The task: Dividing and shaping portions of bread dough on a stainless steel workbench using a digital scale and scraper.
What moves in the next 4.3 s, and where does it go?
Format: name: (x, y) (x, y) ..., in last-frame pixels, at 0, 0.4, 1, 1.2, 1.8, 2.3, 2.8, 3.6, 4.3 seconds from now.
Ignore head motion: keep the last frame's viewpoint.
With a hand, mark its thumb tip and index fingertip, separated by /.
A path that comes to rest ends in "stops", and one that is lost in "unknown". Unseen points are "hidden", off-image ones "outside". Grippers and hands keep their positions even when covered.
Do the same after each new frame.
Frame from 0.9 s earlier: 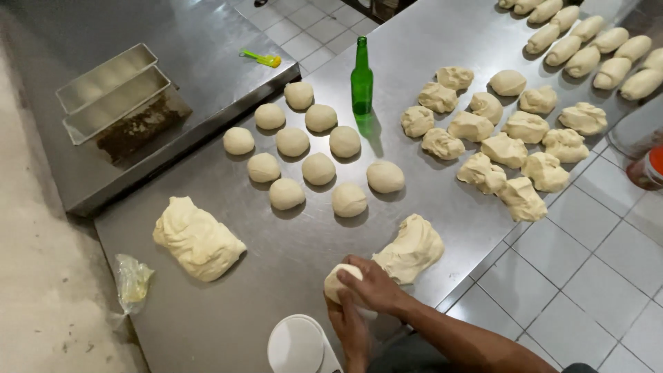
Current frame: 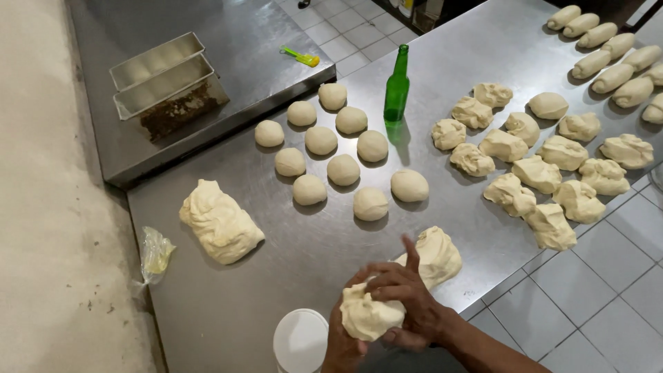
dough portion shaped into a ball: (370, 312) (367, 295) (374, 295) (377, 291) (360, 287) (350, 278) (343, 224) (321, 205) hidden
left hand: (360, 305)/(335, 267) (363, 316)/(346, 275) (372, 293)/(359, 270) (362, 285)/(359, 266) (359, 282)/(348, 261) (332, 269)/(330, 250) (307, 250)/(296, 221) (396, 258)/(391, 246) (631, 231)/(629, 229)
right hand: (381, 330)/(383, 288) (397, 297)/(371, 252) (372, 281)/(365, 270) (382, 267)/(371, 258) (372, 288)/(350, 247) (366, 279)/(353, 254) (338, 216)/(340, 202) (435, 248)/(435, 238) (629, 214)/(607, 212)

